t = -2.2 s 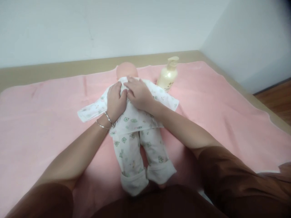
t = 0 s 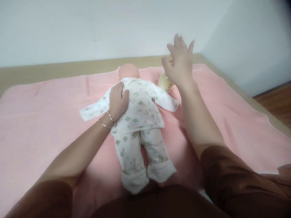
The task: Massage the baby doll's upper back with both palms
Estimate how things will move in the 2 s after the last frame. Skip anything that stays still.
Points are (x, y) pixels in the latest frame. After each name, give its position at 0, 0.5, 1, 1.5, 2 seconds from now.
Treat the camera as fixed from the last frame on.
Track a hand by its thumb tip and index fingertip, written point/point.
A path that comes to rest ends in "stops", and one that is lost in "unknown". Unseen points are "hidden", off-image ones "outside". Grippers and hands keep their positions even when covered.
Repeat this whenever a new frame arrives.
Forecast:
pale yellow pump bottle: (165, 81) (166, 82) (167, 82) (173, 81) (176, 81)
left hand: (127, 90)/(125, 94) (127, 91)/(127, 93) (127, 90)/(129, 90) (128, 89)/(129, 83) (128, 69)/(134, 71)
right hand: (161, 58)/(162, 49) (167, 55)/(168, 69) (168, 54)/(165, 66) (166, 60)/(172, 63) (166, 53)/(167, 65)

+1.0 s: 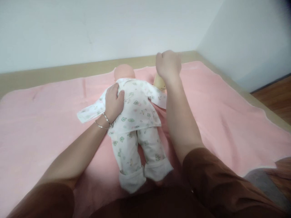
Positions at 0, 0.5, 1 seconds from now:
pale yellow pump bottle: (161, 81) (166, 80) (169, 80)
left hand: (122, 91)/(125, 90) (123, 90)/(124, 84) (121, 71)/(128, 72)
right hand: (162, 53)/(159, 66) (159, 60)/(165, 63) (159, 53)/(160, 64)

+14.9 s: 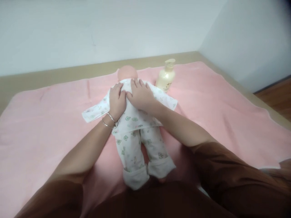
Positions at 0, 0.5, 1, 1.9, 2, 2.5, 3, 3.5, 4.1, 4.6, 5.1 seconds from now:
right hand: (128, 93)/(131, 82) (127, 93)/(123, 84) (125, 100)/(122, 89) (129, 92)/(128, 81) (129, 91)/(129, 81) (127, 97)/(123, 89) (126, 97)/(125, 87) (128, 93)/(125, 83) (131, 91)/(132, 83) (129, 90)/(128, 81) (129, 91)/(127, 83)

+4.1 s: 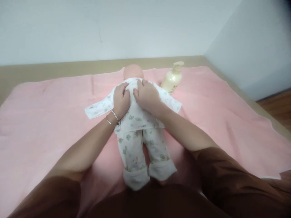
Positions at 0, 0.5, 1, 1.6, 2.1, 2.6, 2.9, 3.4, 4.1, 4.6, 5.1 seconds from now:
left hand: (127, 91)/(130, 85) (126, 91)/(130, 84) (126, 91)/(130, 85) (126, 91)/(129, 85) (126, 91)/(130, 85) (136, 93)/(137, 91) (130, 90)/(133, 91) (133, 95)/(136, 97) (134, 93)/(135, 94) (130, 89)/(131, 92) (135, 94)/(136, 92)
right hand: (135, 90)/(137, 83) (134, 89)/(132, 80) (134, 90)/(132, 82) (131, 95)/(128, 86) (132, 93)/(137, 82) (136, 88)/(140, 84) (136, 92)/(139, 86) (138, 86)/(140, 84) (138, 87)/(139, 84) (141, 94)/(138, 93) (140, 86)/(140, 87)

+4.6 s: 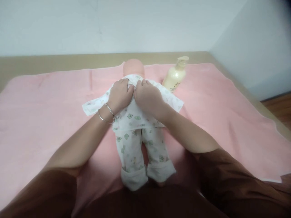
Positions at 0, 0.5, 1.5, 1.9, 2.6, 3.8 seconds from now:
left hand: (130, 86)/(131, 88) (135, 91)/(136, 89) (131, 86)/(133, 88) (132, 90)/(135, 93) (135, 90)/(136, 84) (132, 89)/(134, 90)
right hand: (142, 91)/(138, 90) (141, 82)/(141, 83) (139, 89)/(136, 88) (138, 86)/(140, 81) (139, 83)/(139, 80) (140, 85)/(140, 82)

